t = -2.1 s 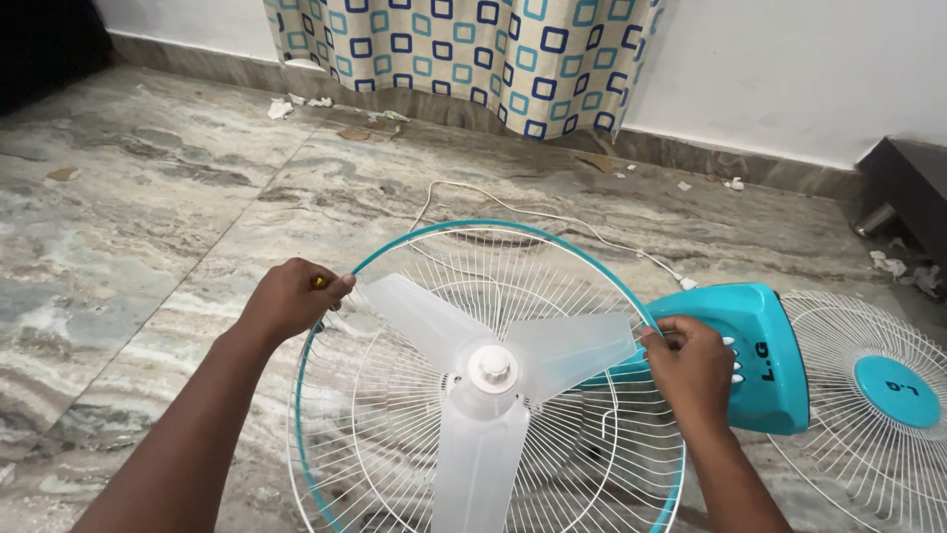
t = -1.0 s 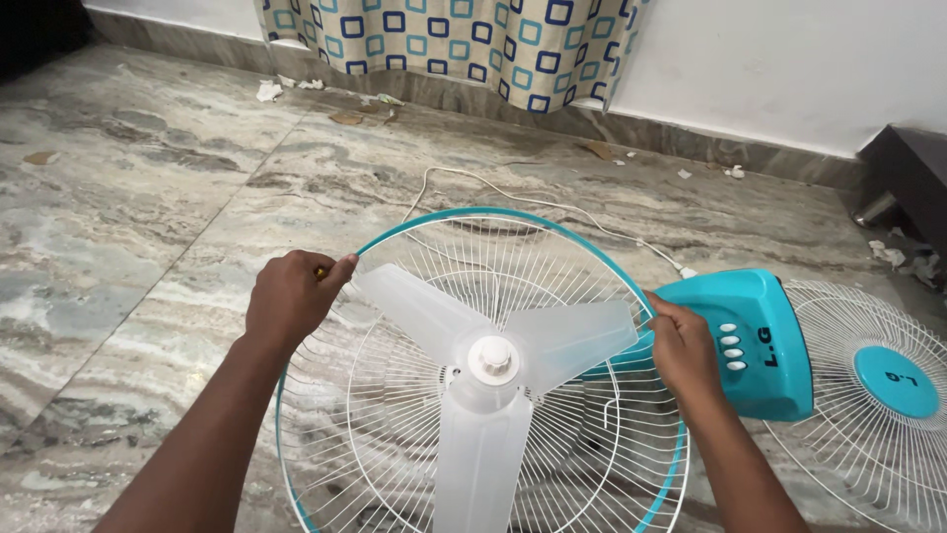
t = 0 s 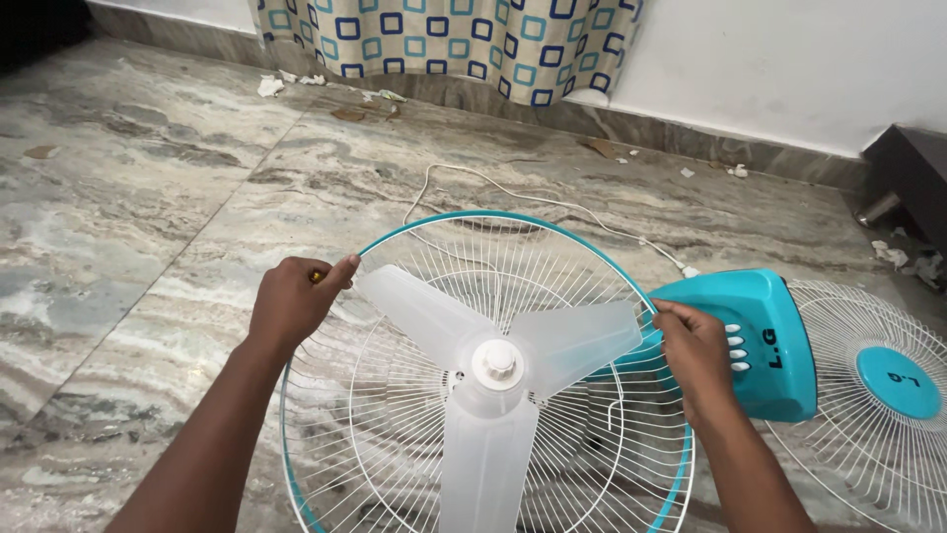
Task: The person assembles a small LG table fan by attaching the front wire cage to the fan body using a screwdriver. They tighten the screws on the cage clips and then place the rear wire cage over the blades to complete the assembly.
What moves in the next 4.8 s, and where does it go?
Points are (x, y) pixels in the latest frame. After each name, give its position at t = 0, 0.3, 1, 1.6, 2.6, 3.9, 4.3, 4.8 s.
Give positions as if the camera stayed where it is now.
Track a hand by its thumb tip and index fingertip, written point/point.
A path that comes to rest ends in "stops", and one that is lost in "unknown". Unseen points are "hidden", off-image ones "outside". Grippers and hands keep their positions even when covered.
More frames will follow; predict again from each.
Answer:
yellow-handled screwdriver: (315, 277) (306, 283) (239, 393) (252, 460) outside outside outside outside
teal fan cage rim ring: (485, 397) (487, 401) (488, 404) (500, 407) (507, 419) (508, 432) (509, 437) (510, 443)
left hand: (358, 260)/(343, 291) (350, 273)/(327, 302) (288, 398)/(287, 374) (298, 452)/(296, 420) outside outside outside outside
right hand: (657, 318)/(648, 302) (643, 322)/(647, 304) (645, 320)/(653, 306) (654, 321)/(660, 315) (682, 334)/(691, 333) (720, 485)/(716, 457) (719, 489)/(723, 464) (721, 483)/(724, 454)

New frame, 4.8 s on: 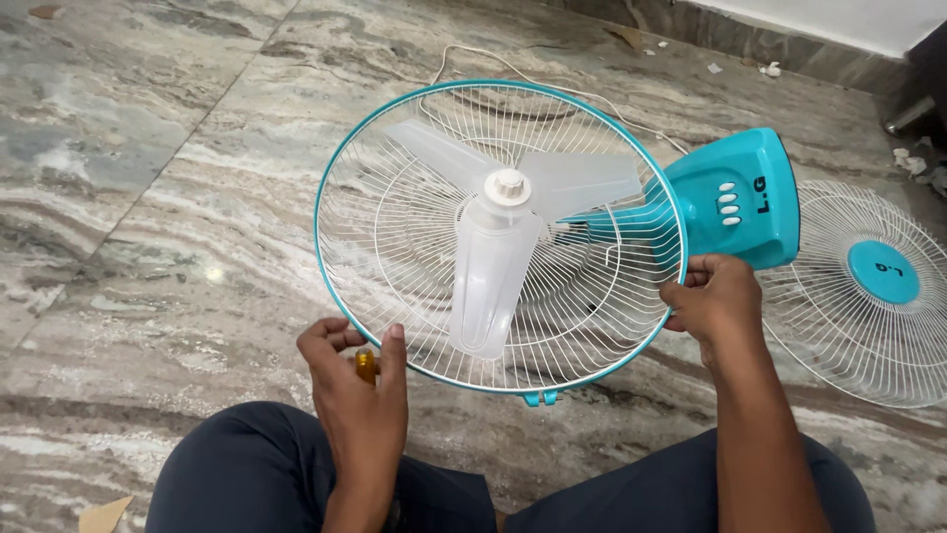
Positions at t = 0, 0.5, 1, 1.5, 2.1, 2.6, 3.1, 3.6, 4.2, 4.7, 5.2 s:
yellow-handled screwdriver: (365, 367) (356, 373) (354, 372) (376, 373) (382, 380) (414, 414) (492, 437) (487, 431) (468, 429) (316, 336) (297, 305)
left hand: (398, 329)/(338, 317) (419, 349)/(356, 321) (415, 352)/(361, 318) (424, 350)/(364, 320) (437, 357)/(364, 323) (483, 383)/(388, 355) (550, 405)/(504, 392) (526, 386)/(510, 391) (508, 378)/(508, 386) (363, 306)/(314, 288) (343, 291)/(319, 270)
right hand: (663, 291)/(670, 274) (660, 280)/(671, 265) (653, 313)/(652, 274) (653, 311)/(652, 257) (639, 301)/(653, 257) (646, 310)/(652, 262) (644, 309)/(647, 266) (636, 309)/(651, 280) (649, 294)/(660, 267) (649, 298)/(682, 261) (648, 295)/(653, 278)

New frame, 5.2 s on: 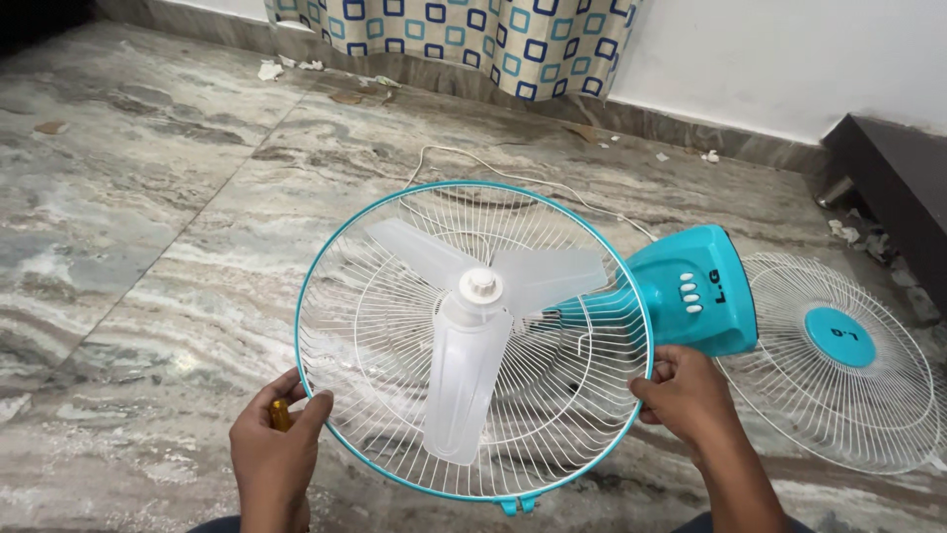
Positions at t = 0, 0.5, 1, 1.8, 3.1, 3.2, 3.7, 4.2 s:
yellow-handled screwdriver: (281, 416) (285, 416) (264, 419) outside outside outside outside outside
left hand: (328, 398)/(304, 376) (333, 390)/(305, 372) (297, 382)/(283, 374) (516, 516)/(515, 486) outside outside outside outside
right hand: (630, 384)/(633, 365) (621, 371)/(640, 360) (628, 369)/(680, 332) outside outside/(571, 519) (595, 511)/(581, 503) (562, 501)/(538, 516) (558, 500)/(536, 510)

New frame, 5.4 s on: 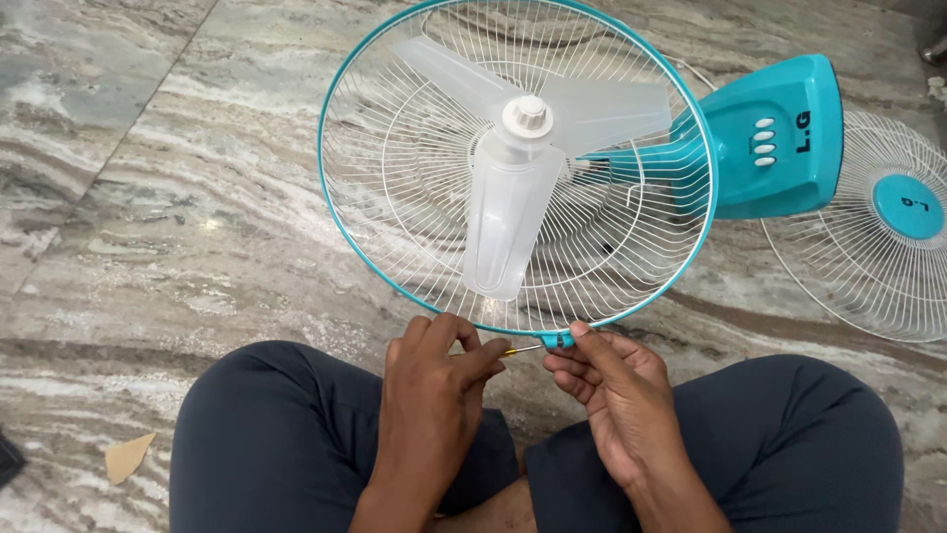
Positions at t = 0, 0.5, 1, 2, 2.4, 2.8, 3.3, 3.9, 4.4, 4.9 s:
yellow-handled screwdriver: (497, 354) (492, 356) (471, 359) (471, 343) stops
left hand: (497, 367)/(511, 342) (502, 363)/(484, 340) (447, 341)/(409, 332) (429, 343)/(406, 323) (411, 342)/(416, 333) (424, 346)/(412, 321) (421, 347)/(407, 322) (423, 347)/(410, 322) (424, 350)/(409, 326) (415, 349)/(410, 327)
right hand: (580, 329)/(564, 339) (572, 337)/(567, 341) (567, 338)/(562, 340) stops

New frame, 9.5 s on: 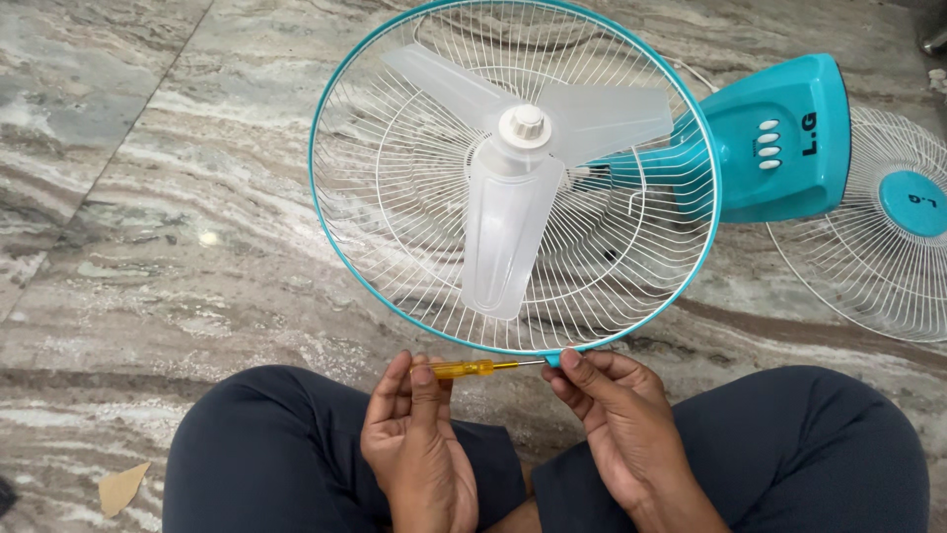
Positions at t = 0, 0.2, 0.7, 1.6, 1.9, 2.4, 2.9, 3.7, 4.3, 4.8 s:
yellow-handled screwdriver: (476, 367) (475, 369) (475, 371) (476, 371) (475, 368) (472, 382) (473, 376) (453, 409) (505, 396) (494, 397)
left hand: (424, 372)/(410, 353) (425, 373)/(411, 349) (430, 370)/(412, 355) (439, 378)/(421, 354) (428, 376)/(415, 351) (431, 375)/(419, 357) (444, 376)/(424, 351) (468, 359)/(454, 355) (554, 362)/(557, 367) (537, 365)/(538, 372)
right hand: (571, 357)/(564, 360) (572, 358)/(563, 361) (571, 357)/(561, 362) (573, 358)/(564, 361) (573, 359)/(564, 362) (572, 361)/(560, 364) (571, 361)/(559, 364) (614, 357)/(586, 359) (597, 352)/(584, 355) (599, 358)/(588, 360)

